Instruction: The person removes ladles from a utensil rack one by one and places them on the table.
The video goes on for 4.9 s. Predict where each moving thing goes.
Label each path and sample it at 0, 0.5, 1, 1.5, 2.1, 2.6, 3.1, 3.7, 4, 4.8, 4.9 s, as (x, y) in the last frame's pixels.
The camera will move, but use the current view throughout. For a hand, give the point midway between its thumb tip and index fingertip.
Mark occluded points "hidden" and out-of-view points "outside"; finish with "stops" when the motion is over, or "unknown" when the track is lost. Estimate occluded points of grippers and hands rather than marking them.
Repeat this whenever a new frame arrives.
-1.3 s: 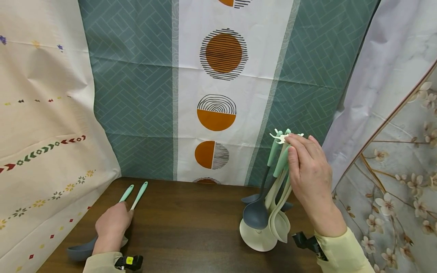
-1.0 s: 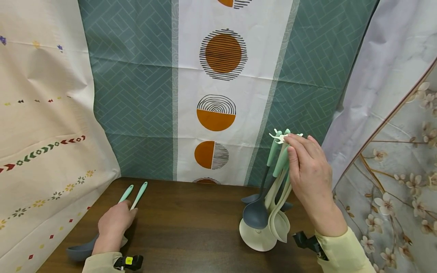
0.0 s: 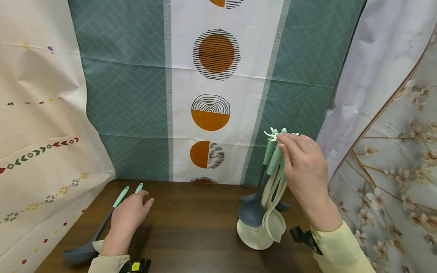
left hand: (148, 198) (168, 197) (191, 196) (204, 200) (222, 200) (234, 196) (246, 189) (255, 187) (256, 188) (255, 193) (254, 193)
right hand: (277, 140) (284, 140) (291, 142) (286, 144) (281, 145) (275, 145) stops

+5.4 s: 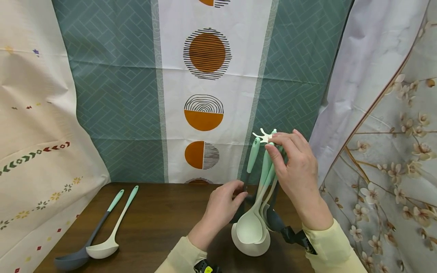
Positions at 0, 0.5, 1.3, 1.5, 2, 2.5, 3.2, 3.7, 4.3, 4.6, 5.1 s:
dark gray ladle with mint handle: (246, 184) (243, 183) (234, 184) (233, 184) (228, 186) (224, 188) (215, 194) (205, 197) (197, 197) (192, 198) (188, 198)
left hand: (245, 192) (242, 191) (234, 194) (233, 195) (228, 197) (224, 201) (214, 205) (202, 208) (194, 208) (189, 209) (184, 209)

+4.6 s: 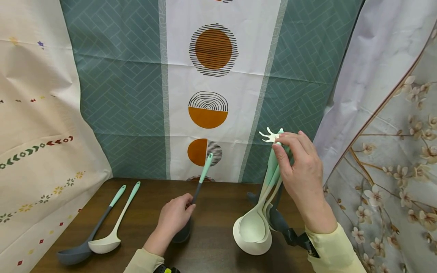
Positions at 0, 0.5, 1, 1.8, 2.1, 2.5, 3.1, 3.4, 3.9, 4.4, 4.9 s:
dark gray ladle with mint handle: (196, 196) (191, 196) (184, 196) (174, 198) (170, 199) (161, 200) (152, 205) (150, 206) (148, 208) (148, 209) (147, 212)
left hand: (192, 206) (187, 207) (179, 206) (169, 209) (164, 208) (155, 210) (146, 216) (144, 216) (142, 216) (141, 219) (139, 223)

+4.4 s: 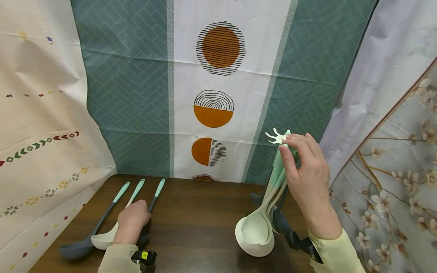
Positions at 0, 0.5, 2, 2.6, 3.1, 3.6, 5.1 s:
cream ladle with mint handle: (268, 196) (268, 196) (268, 196) (268, 196) (268, 196) (268, 196) (244, 181)
left hand: (144, 216) (142, 221) (177, 196) (209, 190) (221, 192) (233, 190) (246, 190)
right hand: (280, 145) (280, 144) (278, 145) (276, 144) (275, 143) (295, 138) (278, 140)

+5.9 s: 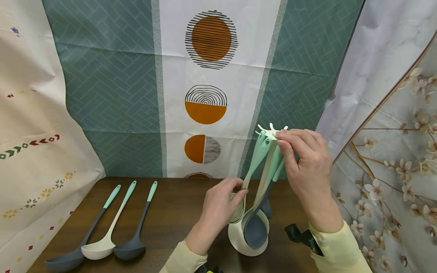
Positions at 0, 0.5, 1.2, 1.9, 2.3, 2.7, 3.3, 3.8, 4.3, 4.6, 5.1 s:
cream ladle with mint handle: (247, 182) (245, 182) (242, 181) (239, 181) (236, 179) (234, 179) (233, 178) (227, 181) (217, 183) (212, 186) (204, 188)
left hand: (245, 190) (243, 191) (242, 191) (239, 189) (235, 188) (234, 187) (232, 188) (226, 190) (215, 192) (210, 195) (202, 197)

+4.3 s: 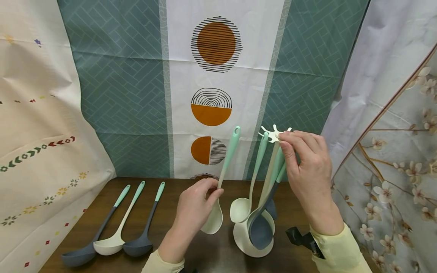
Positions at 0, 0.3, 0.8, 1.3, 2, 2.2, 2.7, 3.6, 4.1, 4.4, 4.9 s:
cream ladle with mint handle: (220, 182) (215, 185) (208, 188) (202, 190) (199, 193) (196, 196) (194, 199) (189, 204) (185, 206) (182, 209) (180, 210)
left hand: (219, 191) (214, 195) (207, 197) (201, 198) (197, 201) (195, 202) (192, 206) (185, 211) (181, 214) (179, 215) (176, 215)

